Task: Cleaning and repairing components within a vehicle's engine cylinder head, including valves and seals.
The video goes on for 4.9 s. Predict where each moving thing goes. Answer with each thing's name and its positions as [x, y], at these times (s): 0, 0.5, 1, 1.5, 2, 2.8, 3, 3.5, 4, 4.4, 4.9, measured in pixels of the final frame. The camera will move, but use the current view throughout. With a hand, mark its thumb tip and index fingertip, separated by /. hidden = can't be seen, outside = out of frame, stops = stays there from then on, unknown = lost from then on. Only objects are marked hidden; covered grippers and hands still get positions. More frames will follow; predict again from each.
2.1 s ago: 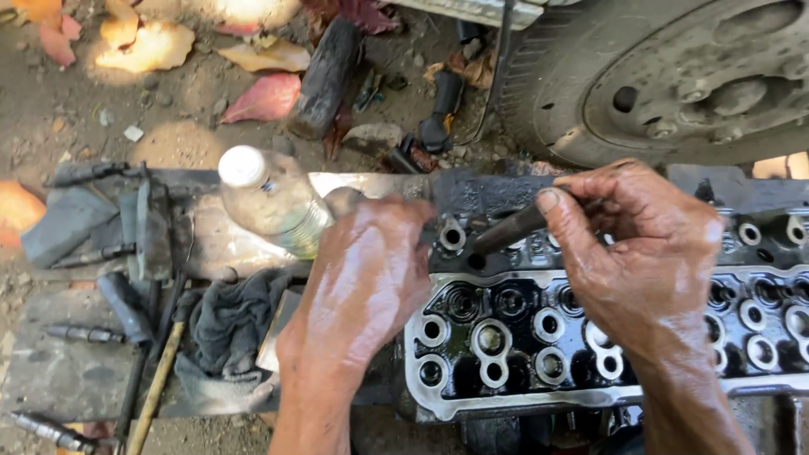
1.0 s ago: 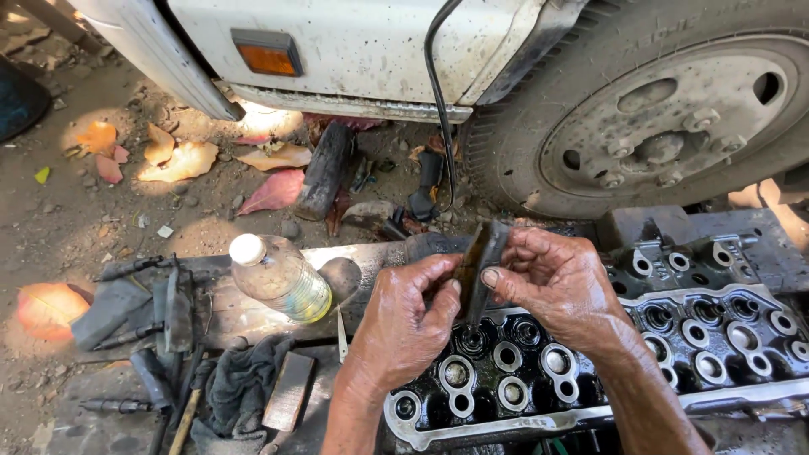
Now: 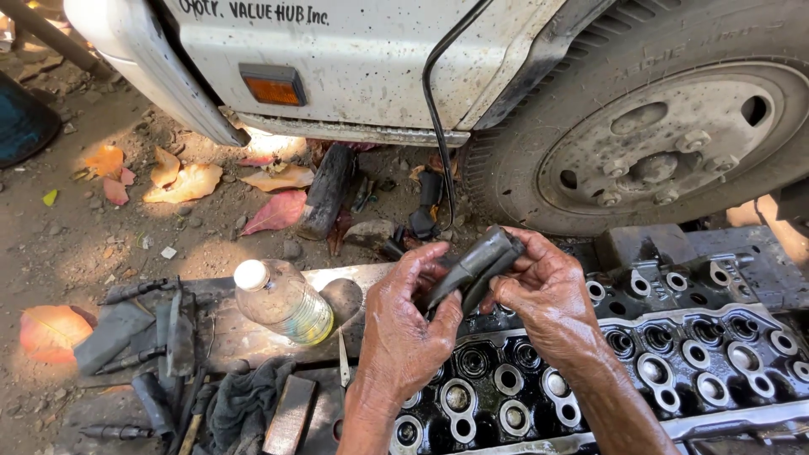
rolled dark sandpaper: [475, 268] [469, 279] [462, 281] [480, 293] [480, 292] [476, 291] [477, 288] [478, 284] [467, 283] [470, 290] [473, 287]
left hand: [449, 307]/[448, 245] [461, 306]/[454, 279] [448, 296]/[446, 267] [444, 315]/[463, 294] [447, 320]/[457, 306] [438, 316]/[454, 299] [432, 321]/[453, 305] [444, 314]/[457, 296] [443, 304]/[456, 278] [452, 313]/[458, 296] [464, 310]/[461, 300]
right hand: [496, 290]/[487, 241] [490, 281]/[488, 243] [488, 308]/[483, 254] [501, 306]/[490, 276] [494, 307]/[487, 286] [499, 312]/[493, 281] [505, 303]/[507, 300] [501, 284]/[502, 291] [503, 289]/[495, 277] [506, 286]/[515, 298] [511, 281]/[515, 290]

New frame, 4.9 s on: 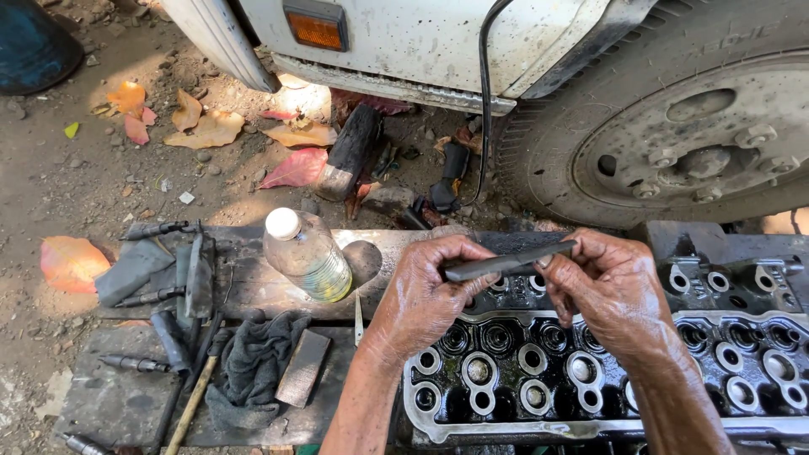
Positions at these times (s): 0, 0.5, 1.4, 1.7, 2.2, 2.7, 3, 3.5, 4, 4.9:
rolled dark sandpaper: [508, 262] [514, 267] [539, 264] [541, 261] [534, 263] [502, 278] [493, 277] [496, 275] [481, 280] [474, 281]
left hand: [498, 284]/[497, 274] [506, 297]/[512, 266] [512, 291]/[527, 266] [501, 283]/[519, 266] [493, 281]/[517, 265] [466, 297]/[474, 296] [459, 302]/[468, 295] [455, 306]/[459, 301] [427, 292]/[441, 251] [422, 300]/[440, 263]
right hand: [547, 261]/[551, 270] [554, 257]/[563, 270] [568, 249]/[566, 250] [553, 261]/[542, 244] [534, 272]/[533, 258] [505, 267]/[502, 275] [488, 272]/[488, 276] [478, 270]/[500, 300] [480, 303]/[495, 274] [473, 285]/[500, 306]

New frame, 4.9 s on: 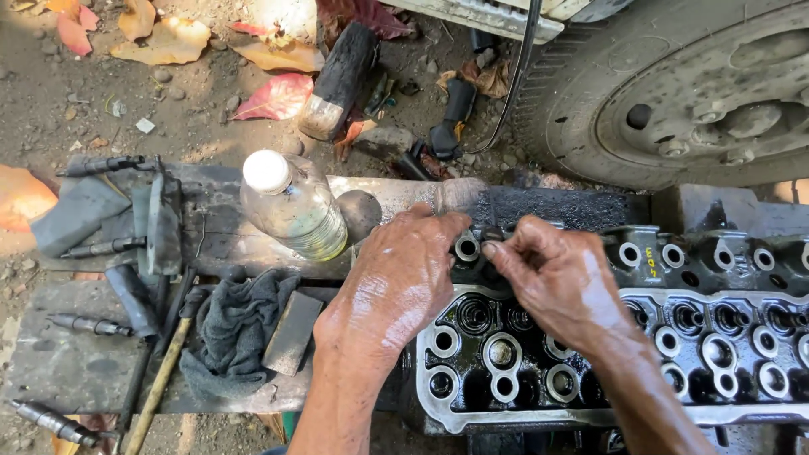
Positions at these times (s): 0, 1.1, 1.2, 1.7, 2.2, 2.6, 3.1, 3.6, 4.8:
clear plastic bottle with white cap: [293, 206] [293, 206] [293, 206] [293, 206] [293, 206] [293, 206] [293, 206] [293, 206] [277, 290]
left hand: [432, 263]/[454, 222] [449, 258]/[461, 224] [438, 258]/[458, 235] [443, 257]/[459, 237] [437, 260]/[457, 237] [441, 254]/[462, 225] [436, 253]/[455, 234] [238, 243]/[187, 164] [345, 279]/[352, 246]
right hand: [492, 250]/[522, 274] [495, 259]/[499, 257] [507, 253]/[514, 252] [493, 266]/[497, 264] [491, 269]/[491, 255] [503, 257]/[505, 254] [505, 258]/[505, 250] [497, 254]/[500, 246] [483, 262]/[482, 239]

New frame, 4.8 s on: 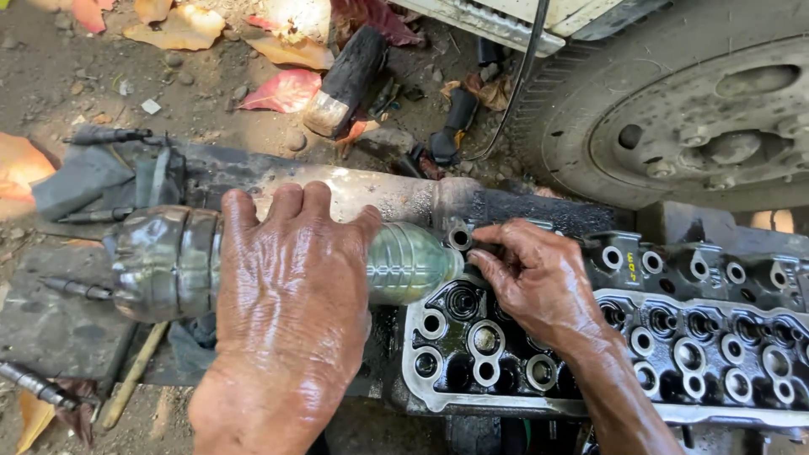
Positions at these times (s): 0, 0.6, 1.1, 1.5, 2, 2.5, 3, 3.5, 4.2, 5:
rolled dark sandpaper: [490, 253] [489, 247] [493, 249] [491, 250] [493, 245] [491, 250] [492, 249] [511, 239] [491, 237] [485, 246]
clear plastic bottle with white cap: [284, 263] [348, 197] [344, 197] [347, 198] [339, 195] [339, 195] [326, 188] [295, 210] stops
left hand: [348, 259]/[357, 229] [333, 261]/[341, 179] [353, 251]/[341, 171] [347, 250]/[334, 174] [327, 216]/[286, 94] [361, 154]/[295, 121] [360, 195]/[320, 130] [322, 180]/[206, 73] [443, 231]/[471, 203] [467, 260]/[484, 242]
right hand: [479, 256]/[479, 234] [490, 250]/[490, 238] [490, 259]/[489, 246] [496, 252]/[497, 242] [496, 252]/[496, 244] [503, 254]/[504, 243] [499, 256]/[499, 242] [492, 242]/[517, 257] [486, 255]/[500, 261] [487, 264]/[490, 258]

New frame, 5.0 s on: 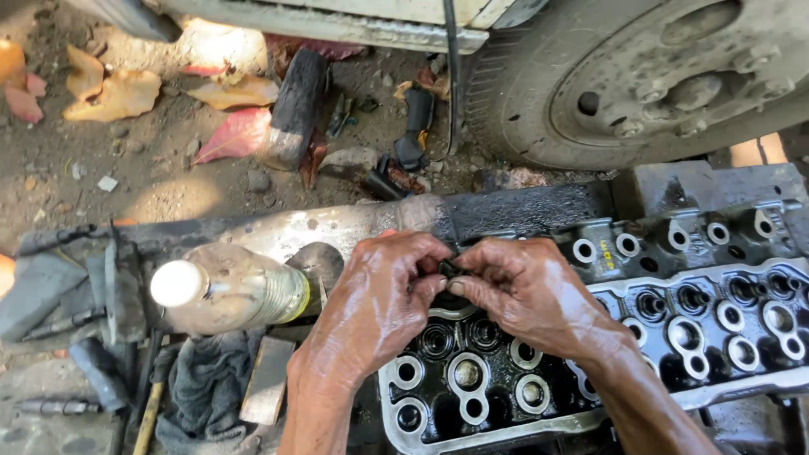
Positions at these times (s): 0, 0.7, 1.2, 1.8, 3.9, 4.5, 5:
rolled dark sandpaper: [451, 268] [472, 262] [474, 261] [461, 256] [465, 255] hidden hidden
left hand: [433, 288]/[448, 266] [441, 269]/[461, 262] [449, 272]/[463, 263] [431, 268]/[459, 236] [453, 276]/[456, 261] [485, 299]/[484, 277] [514, 307]/[503, 212]
right hand: [458, 286]/[460, 279] [472, 271]/[473, 273] [472, 272]/[475, 268] [459, 287]/[461, 261] unknown

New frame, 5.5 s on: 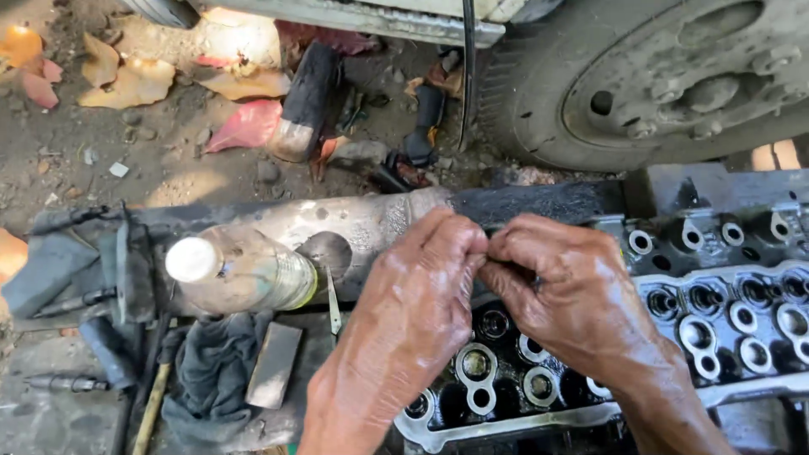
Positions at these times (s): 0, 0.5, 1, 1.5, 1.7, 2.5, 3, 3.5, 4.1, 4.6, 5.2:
rolled dark sandpaper: [485, 259] [491, 242] [497, 227] [488, 228] [489, 221] [478, 228] [486, 220] [499, 229] [493, 248] [495, 254] [497, 238]
left hand: [457, 273]/[474, 251] [462, 249]/[467, 228] [500, 264]/[498, 247] [472, 255]/[482, 220] [470, 246]/[472, 223] [466, 248]/[465, 224] [470, 251]/[470, 221] [473, 265]/[482, 241] [460, 272]/[473, 232] [468, 273]/[469, 258] [472, 265]/[478, 226]
right hand: [484, 271]/[485, 266] [494, 255]/[487, 253] [517, 260]/[531, 170] [513, 244]/[503, 206] [502, 258]/[498, 203] [505, 255]/[493, 199] [508, 239]/[500, 182] [529, 227]/[532, 174] [520, 252]/[526, 222] [512, 255]/[514, 232] [532, 258]/[546, 253]

